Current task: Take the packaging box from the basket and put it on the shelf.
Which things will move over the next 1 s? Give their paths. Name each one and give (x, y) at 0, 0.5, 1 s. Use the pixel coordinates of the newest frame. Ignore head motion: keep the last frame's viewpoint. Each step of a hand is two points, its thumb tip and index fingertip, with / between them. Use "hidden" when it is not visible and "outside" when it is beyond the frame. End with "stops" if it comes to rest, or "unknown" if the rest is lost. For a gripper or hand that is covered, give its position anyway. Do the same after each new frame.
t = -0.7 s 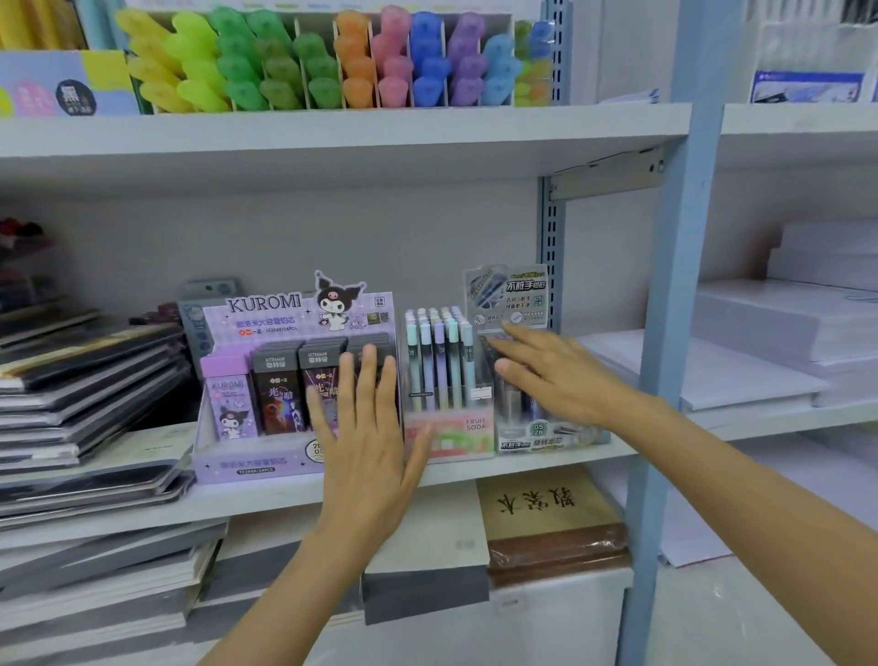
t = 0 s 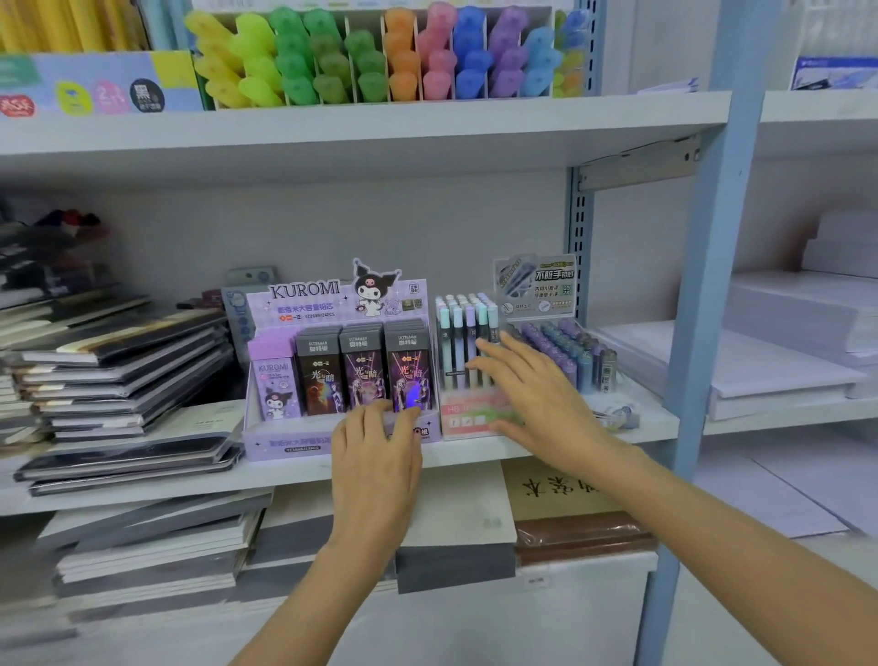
left hand: (400, 446)/(399, 422) (400, 335)/(383, 313) (408, 340)/(398, 324)
right hand: (485, 421)/(471, 357) (511, 331)/(509, 321) (517, 325)/(526, 346)

